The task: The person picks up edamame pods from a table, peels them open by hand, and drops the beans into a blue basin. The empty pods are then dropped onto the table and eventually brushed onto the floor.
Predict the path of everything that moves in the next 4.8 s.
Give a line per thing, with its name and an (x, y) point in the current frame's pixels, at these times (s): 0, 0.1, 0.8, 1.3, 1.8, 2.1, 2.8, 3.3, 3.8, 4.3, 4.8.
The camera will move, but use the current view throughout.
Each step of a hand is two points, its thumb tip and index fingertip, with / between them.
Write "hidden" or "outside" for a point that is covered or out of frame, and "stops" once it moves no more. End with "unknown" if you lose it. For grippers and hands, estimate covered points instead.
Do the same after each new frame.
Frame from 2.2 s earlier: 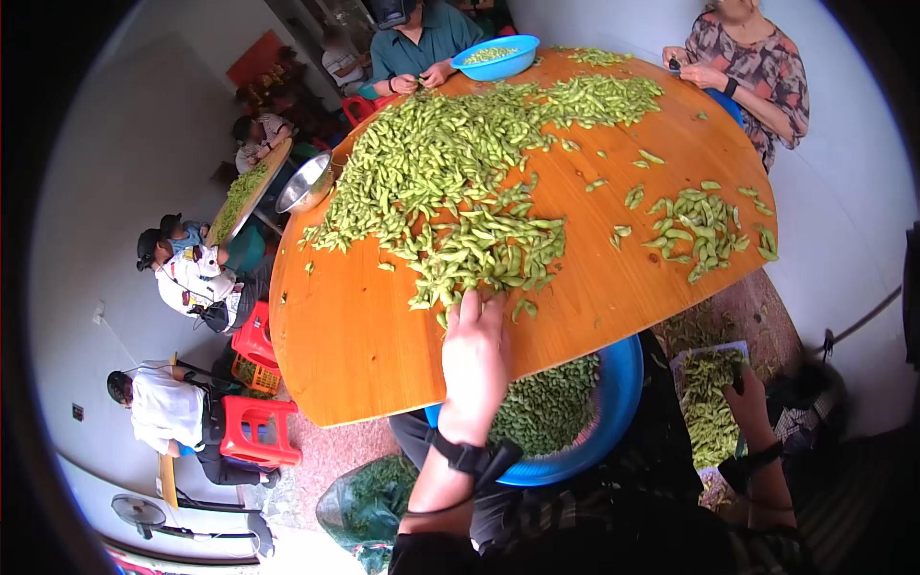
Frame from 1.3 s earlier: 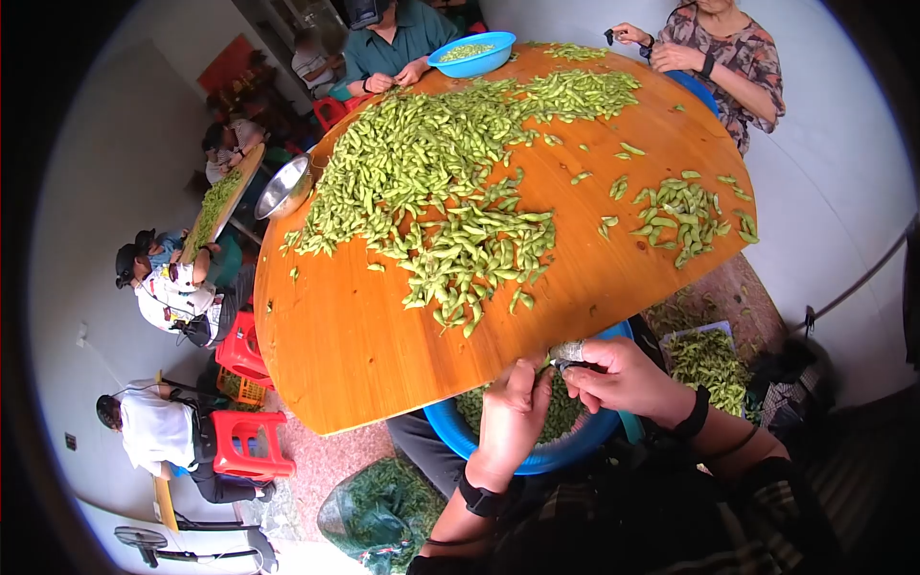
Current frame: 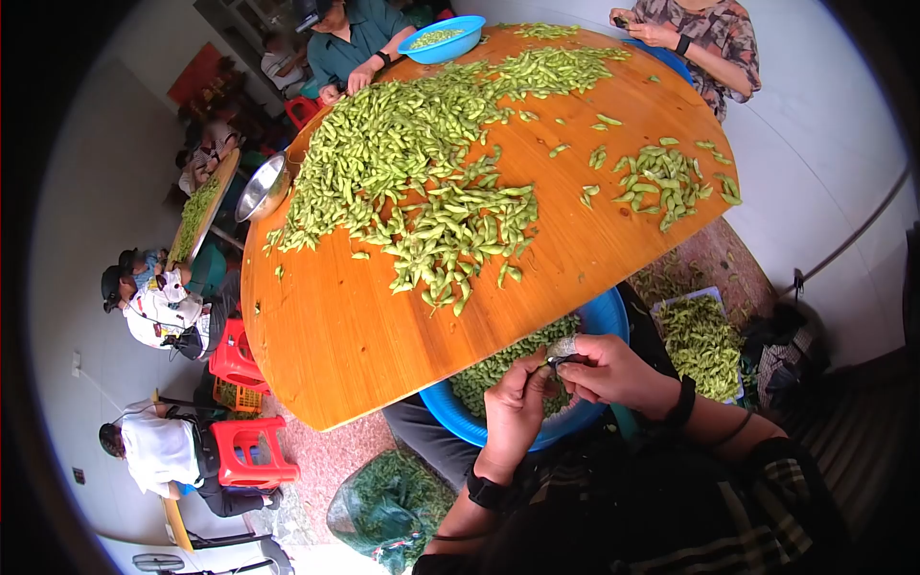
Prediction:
small black pod-cutting tool: (569, 359) (569, 361) (562, 353) (571, 360) (584, 357) (571, 366) (579, 374) (571, 380) (566, 368) (576, 361) (567, 359)
green edamame pod: (546, 365) (547, 368) (539, 353) (543, 368) (550, 375) (548, 374) (559, 385) (548, 379) (551, 373) (542, 372) (544, 365)
left hand: (545, 371)/(547, 356) (542, 370)/(547, 357) (527, 368)/(525, 357) (516, 371)/(523, 376) (539, 377)/(535, 375) (546, 373)/(541, 374) (536, 386)/(544, 379) (543, 384)/(544, 361) (545, 377)/(553, 360) (511, 365)/(534, 352) (506, 362)/(537, 344)
right hand: (562, 371)/(559, 377) (561, 371)/(558, 375) (558, 356)/(563, 355) (559, 372)/(557, 374) (566, 370)/(567, 350) (554, 382)/(574, 377) (570, 395)/(583, 388) (565, 388)/(575, 379) (561, 376)/(570, 365) (566, 366)/(583, 360) (556, 367)/(566, 357)

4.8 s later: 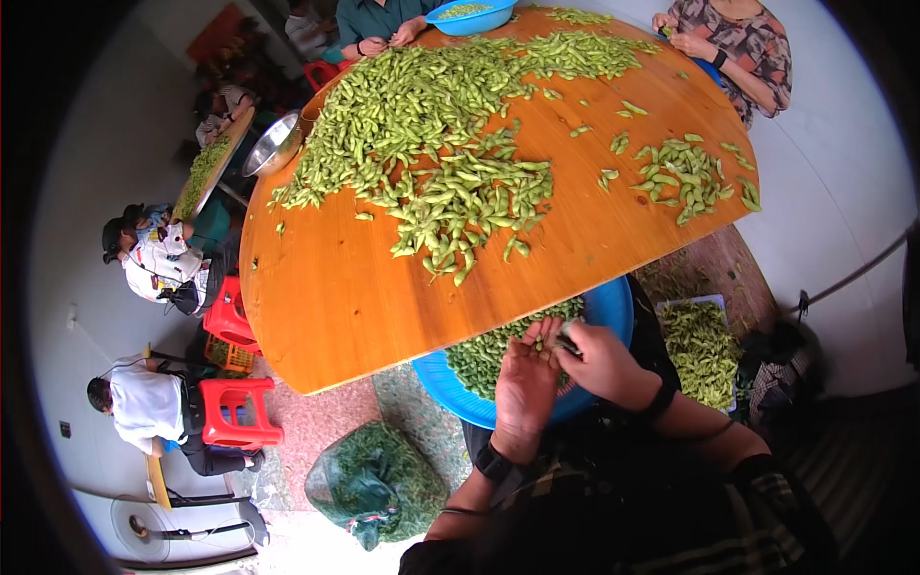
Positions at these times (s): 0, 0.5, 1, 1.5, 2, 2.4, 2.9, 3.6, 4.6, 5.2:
small black pod-cutting tool: (568, 345) (695, 308) (561, 306) (581, 321) (582, 332) (582, 338) (584, 338) (684, 322) (586, 333) (587, 344)
green edamame pod: hidden (440, 257) (539, 306) (541, 315) (550, 328) (551, 341) (551, 339) hidden hidden hidden
green edamame pod: hidden hidden hidden hidden hidden hidden hidden (455, 261) (557, 333) (557, 345)
left hand: (504, 341)/(538, 326) (461, 278)/(456, 272) (540, 307)/(539, 292) (545, 328)/(540, 297) (550, 338)/(547, 301) (554, 353)/(551, 325) (546, 344)/(549, 334) (459, 267)/(448, 264) (556, 345)/(558, 319) (538, 341)/(548, 334)
right hand: (555, 351)/(567, 343) (696, 318)/(699, 314) (563, 320)/(555, 296) (574, 331)/(588, 341) (571, 338)/(578, 349) (573, 344)/(571, 354) (576, 346)/(564, 342) (684, 323)/(679, 314) (582, 341)/(582, 352) (578, 347)/(567, 340)

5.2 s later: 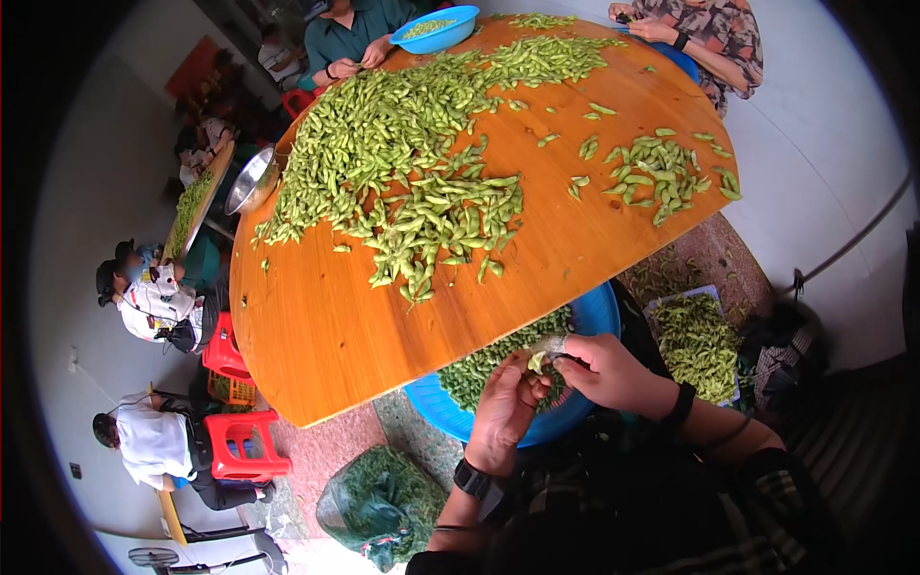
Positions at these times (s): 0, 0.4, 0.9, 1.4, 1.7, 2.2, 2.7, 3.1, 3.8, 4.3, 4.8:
small black pod-cutting tool: (568, 359) (565, 349) (561, 356) (559, 367) (566, 361) (693, 317) (608, 332) (548, 329) (562, 353) (559, 356) (564, 369)
green edamame pod: hidden hidden hidden hidden hidden hidden (475, 287) (517, 325) (523, 351) (531, 352) (538, 359)
left hand: (520, 359)/(529, 351) (518, 349)/(525, 344) (533, 352)/(539, 350) (535, 358)/(541, 357) (541, 369)/(547, 363) (468, 315)/(471, 299) (464, 302)/(456, 302) (511, 338)/(503, 321) (517, 355)/(515, 327) (524, 365)/(528, 336) (530, 377)/(521, 336)
right hand: (558, 363)/(547, 356) (545, 361)/(554, 353) (555, 360)/(575, 359) (555, 375)/(564, 363) (556, 371)/(571, 366) (693, 326)/(697, 324) (604, 338)/(590, 323) (539, 336)/(540, 349) (554, 361)/(556, 367) (558, 366)/(559, 381) (554, 373)/(557, 377)

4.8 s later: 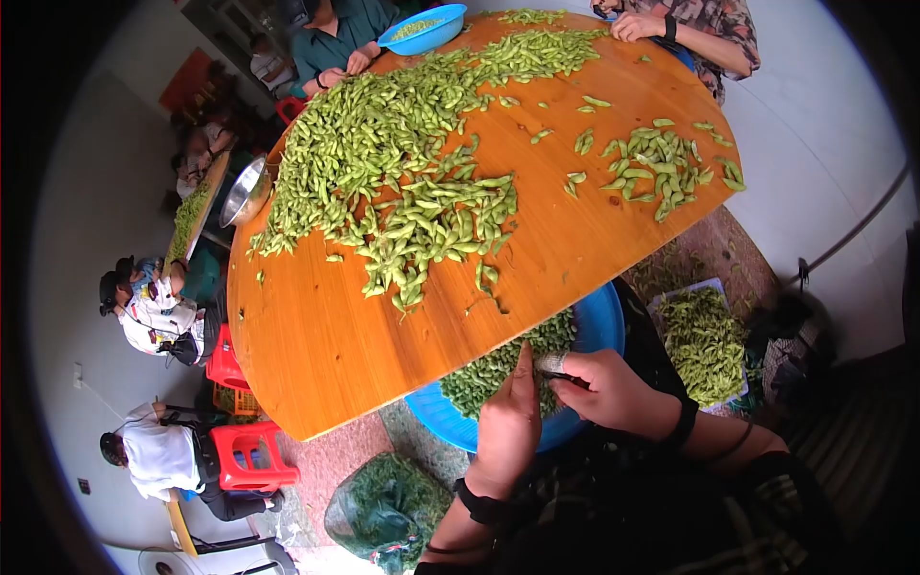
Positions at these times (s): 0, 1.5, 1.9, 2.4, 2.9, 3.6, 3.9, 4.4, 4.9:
small black pod-cutting tool: (565, 378) (716, 321) (659, 327) (587, 344) (575, 354) (581, 349) (578, 349) (578, 350) (582, 337)
green edamame pod: (490, 273) (490, 273) (506, 287) (555, 336) (554, 357) (552, 351) (550, 352) (551, 345) (559, 345)
left hand: (530, 386)/(519, 344) (548, 311)/(545, 309) (504, 298)/(499, 285) (549, 351)/(551, 317) (551, 365)/(552, 340) (536, 355)/(542, 341) (533, 351)/(538, 335) (537, 358)/(542, 351) (551, 345)/(559, 350)
right hand: (555, 383)/(558, 387) (718, 327)/(722, 330) (655, 335)/(641, 326) (579, 354)/(587, 368) (574, 367)/(572, 373) (572, 363)/(559, 353) (565, 358)/(566, 355) (568, 357)/(586, 352) (572, 351)/(587, 349)

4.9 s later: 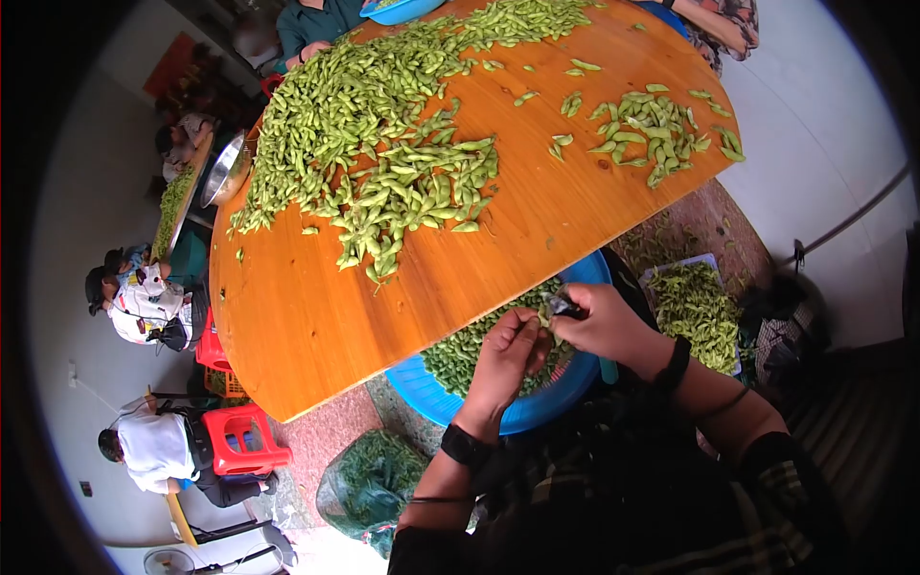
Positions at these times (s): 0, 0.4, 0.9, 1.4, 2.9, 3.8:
small black pod-cutting tool: (568, 309) (711, 293) (711, 316) (612, 319) (649, 296) (572, 320)
left hand: (535, 318)/(543, 323) (548, 332)/(538, 333) (537, 317)/(531, 327) (578, 339)/(579, 338) (470, 158)/(470, 147) (532, 321)/(528, 279)
right hand: (557, 324)/(574, 323) (711, 301)/(713, 289) (710, 325)/(715, 317) (597, 329)/(608, 315) (643, 304)/(642, 296) (561, 331)/(578, 348)

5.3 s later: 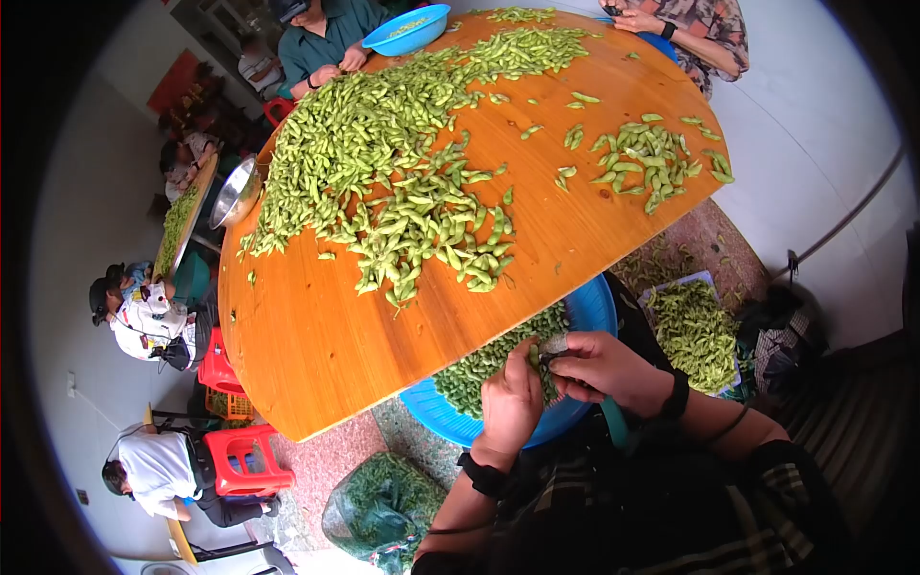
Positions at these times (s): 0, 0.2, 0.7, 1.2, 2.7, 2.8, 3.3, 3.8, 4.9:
small black pod-cutting tool: (559, 356) (564, 350) (565, 360) (569, 360) (666, 326) (614, 344) (568, 353) stops
green edamame pod: hidden hidden hidden hidden hidden hidden (521, 341) (536, 356) (533, 362)
left hand: (532, 366)/(527, 341) (538, 363)/(528, 327) (542, 373)/(538, 342) (540, 364)/(545, 340) (517, 361)/(531, 342) (541, 360)/(554, 338) (523, 348)/(532, 339) (539, 369)/(531, 332) (523, 362)/(534, 350)
right hand: (555, 366)/(553, 375) (554, 359)/(557, 365) (559, 371)/(558, 378) (557, 369)/(555, 373) (658, 336)/(652, 325) (603, 362)/(600, 355) (559, 358)/(575, 361) (564, 369)/(575, 384) (559, 366)/(543, 357)

